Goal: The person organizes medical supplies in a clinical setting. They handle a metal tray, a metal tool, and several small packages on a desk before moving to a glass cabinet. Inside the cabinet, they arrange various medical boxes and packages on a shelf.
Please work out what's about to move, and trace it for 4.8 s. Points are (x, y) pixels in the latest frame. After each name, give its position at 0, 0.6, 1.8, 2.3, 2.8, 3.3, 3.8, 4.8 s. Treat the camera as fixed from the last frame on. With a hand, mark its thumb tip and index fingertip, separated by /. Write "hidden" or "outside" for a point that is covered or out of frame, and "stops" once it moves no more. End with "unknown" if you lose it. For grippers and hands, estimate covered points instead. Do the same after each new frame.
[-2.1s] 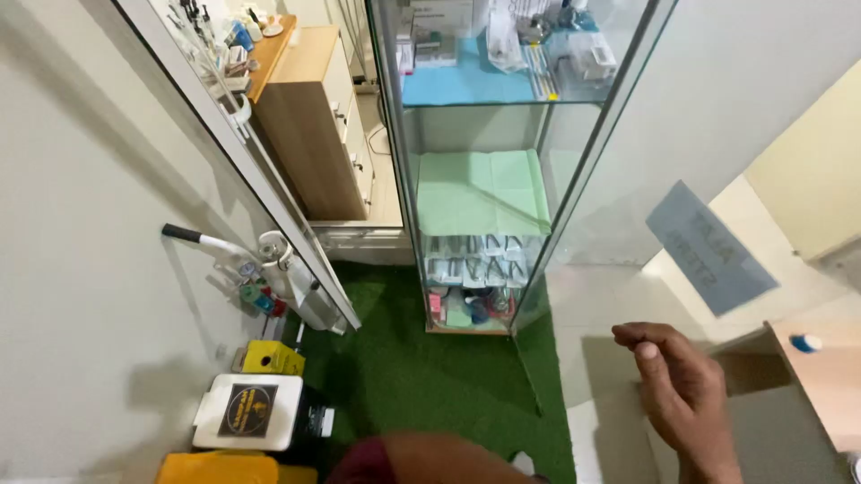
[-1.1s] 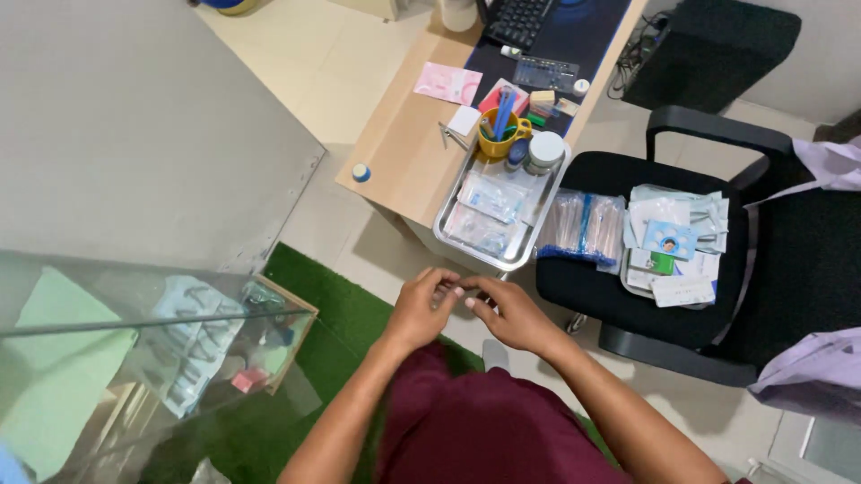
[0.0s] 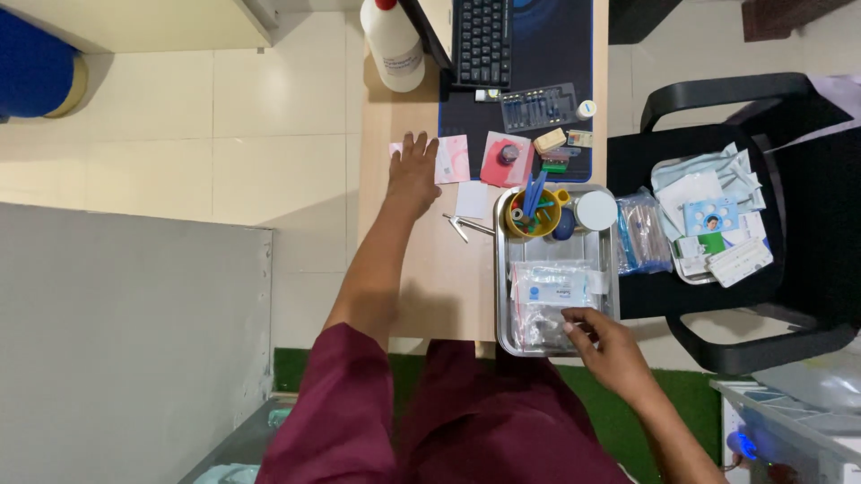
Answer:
pink patterned packet: (439, 159) (436, 162) (548, 333) (592, 336) (585, 337) (433, 221) (415, 242) (409, 250)
left hand: (434, 187)/(433, 141) (436, 192)/(437, 160) (499, 304)/(528, 285) (558, 326)/(570, 291) (554, 329)/(560, 274) (428, 228)/(419, 217) (410, 248)/(384, 243) (449, 259)/(448, 252)
right hand: (568, 330)/(565, 317) (538, 301)/(537, 286) (579, 354)/(605, 325) (598, 326)/(607, 294) (603, 316)/(602, 278) (625, 286)/(619, 267) (616, 291)/(613, 278) (590, 287)/(583, 276)

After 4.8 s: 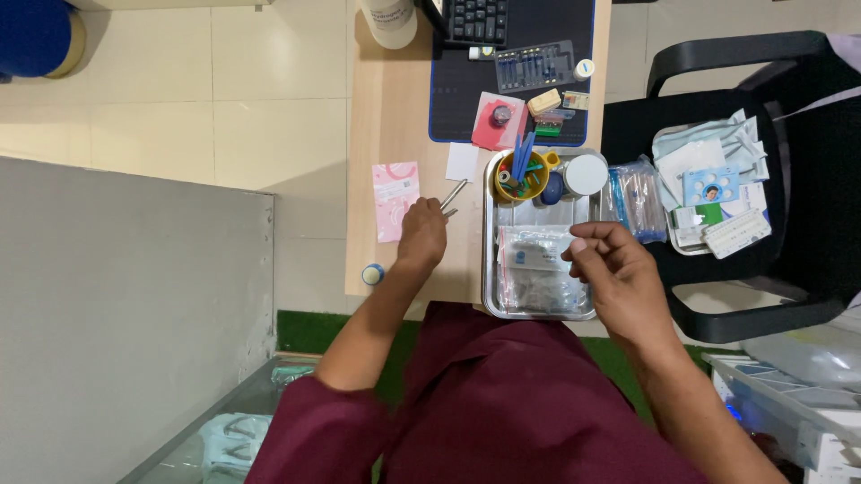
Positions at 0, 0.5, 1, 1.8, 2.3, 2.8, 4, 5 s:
hinged metal tool: (452, 198) (519, 274) (552, 285) (578, 300) (576, 297) (563, 300) (552, 301) (527, 286)
left hand: (439, 219)/(438, 213) (497, 277)/(515, 276) (514, 281)/(532, 275) (552, 287)/(575, 271) (560, 301)/(564, 279) (565, 302)/(563, 282) (547, 264)/(538, 275) (530, 253)/(530, 264)
right hand: (577, 244)/(571, 234) (536, 238)/(524, 229) (580, 241)/(566, 244) (608, 299)/(545, 280) (567, 313)/(538, 267) (560, 317)/(529, 272) (565, 278)/(529, 289) (539, 263)/(509, 276)

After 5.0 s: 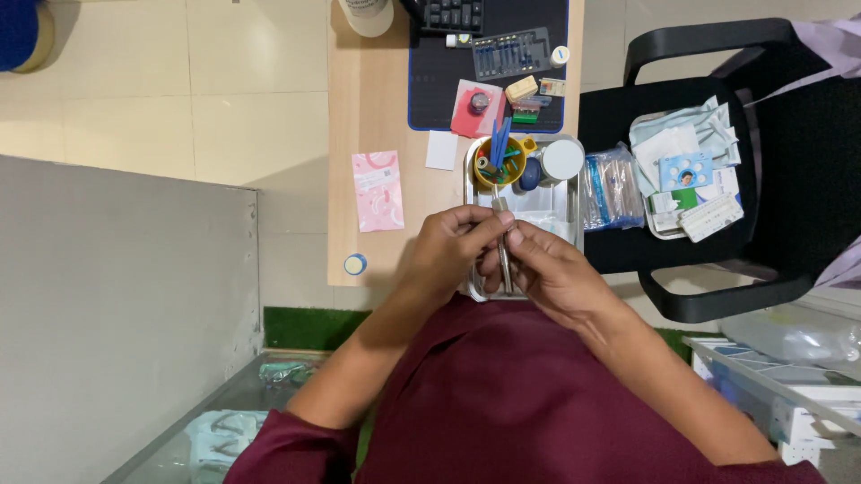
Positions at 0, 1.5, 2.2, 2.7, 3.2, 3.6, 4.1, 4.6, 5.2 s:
hinged metal tool: (502, 245) (363, 194) stops
small white paper pad: (441, 151) (452, 144) (457, 221) (475, 230) (498, 230) (517, 230) (521, 238) (517, 239) (508, 230)
left hand: (507, 219)/(508, 231) (457, 163)/(436, 138) (431, 229)/(481, 206) (463, 236)/(486, 212) (514, 273)/(475, 182) (514, 279)/(480, 173) (505, 265)/(520, 219) (529, 285)/(516, 236) (493, 248)/(480, 211)
right hand: (516, 229)/(488, 243) (504, 244)/(494, 238) (459, 268)/(473, 196) (479, 275)/(490, 215) (536, 244)/(525, 233) (547, 247)/(535, 236) (535, 259)/(531, 245) (531, 258)/(527, 249) (535, 237)/(530, 241)

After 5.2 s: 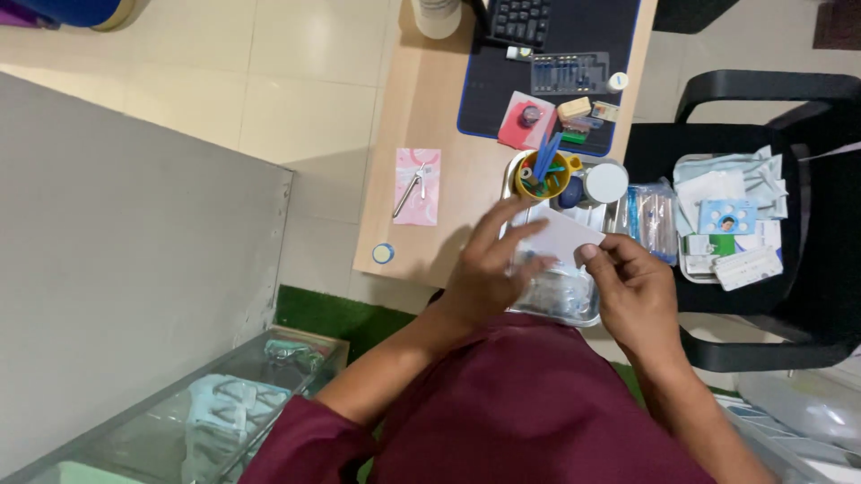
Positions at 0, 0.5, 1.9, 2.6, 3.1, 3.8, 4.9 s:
pink patterned packet: (417, 187) (427, 189) (476, 301) outside outside outside outside
hinged metal tool: (410, 191) (424, 184) (447, 322) outside outside outside outside
small white paper pad: (562, 239) (543, 249) (482, 291) outside outside outside outside
left hand: (540, 256)/(534, 218) (437, 190)/(401, 179) (469, 300)/(451, 275) outside outside outside outside
right hand: (585, 252)/(578, 255) (565, 257)/(562, 265) (509, 312)/(520, 287) outside outside outside outside

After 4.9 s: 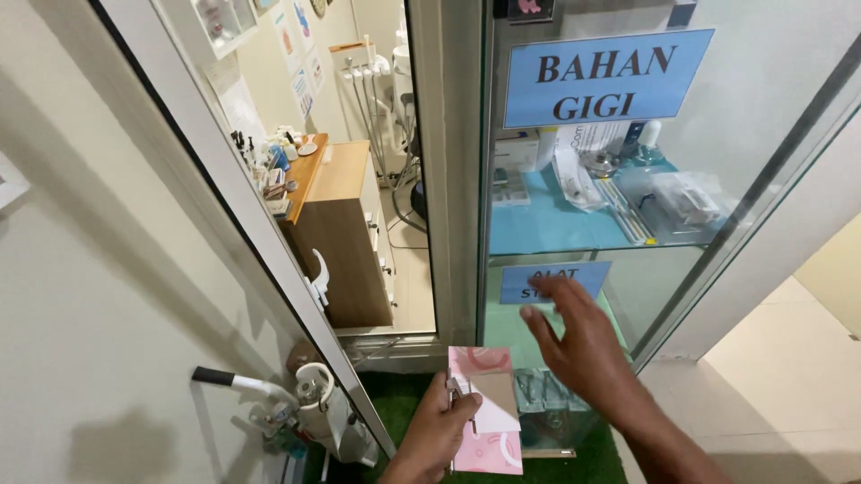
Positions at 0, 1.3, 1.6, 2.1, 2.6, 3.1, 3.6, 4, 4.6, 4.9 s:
pink patterned packet: (484, 410) (468, 363) (513, 364) (542, 385) (552, 366) (547, 286) (562, 243) (545, 204) (533, 195) (532, 198)
hinged metal tool: (453, 394) (431, 355) (480, 351) (506, 364) (516, 359) (517, 299) (491, 286) (466, 224) hidden hidden
small white paper pad: (491, 402) (473, 355) (522, 357) (552, 380) (561, 362) (552, 282) (522, 263) (491, 229) (469, 216) (455, 218)
glass cabinet door with blue signs: (557, 266) (697, 248) (703, 270) (707, 286) stops
left hand: (477, 396)/(475, 376) (457, 350)/(456, 329) (506, 351)/(505, 328) (535, 372)/(534, 350) (544, 358)/(539, 338) (537, 284)/(525, 268) (504, 265)/(500, 259) (477, 228)/(467, 215) (454, 212)/(449, 204) (478, 256)/(475, 239)
right hand: (526, 310)/(533, 283) (660, 136)/(744, 49) unknown

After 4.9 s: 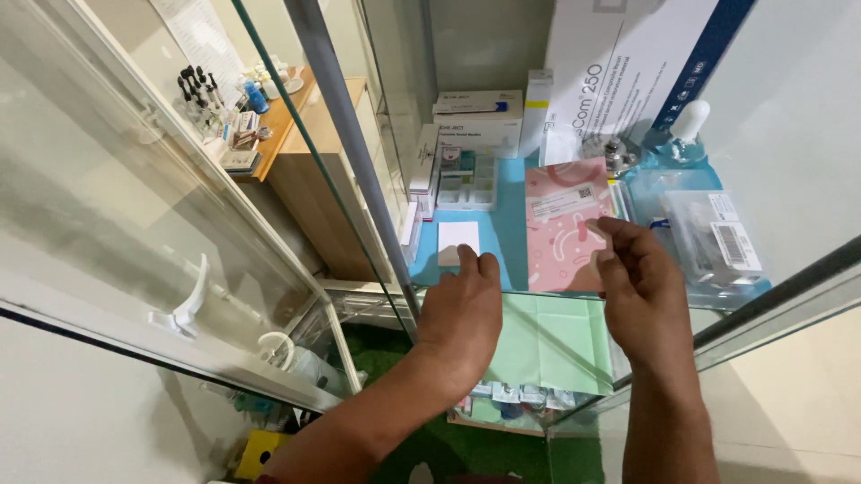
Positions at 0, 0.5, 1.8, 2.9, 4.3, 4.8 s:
pink patterned packet: (569, 226) (571, 222) (509, 240) (548, 199) (542, 196) (549, 201)
clear and white plastic pouch: (561, 148) (561, 148) (565, 183) (565, 163) (559, 177) (561, 183)
left hand: (477, 295)/(477, 272) (471, 239)/(475, 214) (488, 258)/(480, 224) (528, 230)/(539, 227) (525, 232)/(542, 224) (534, 231)/(548, 223)
right hand: (604, 253)/(601, 224) (608, 251)/(604, 221) (560, 240)/(552, 203) (588, 184)/(578, 165) (571, 209)/(569, 176) (597, 261)/(621, 226)

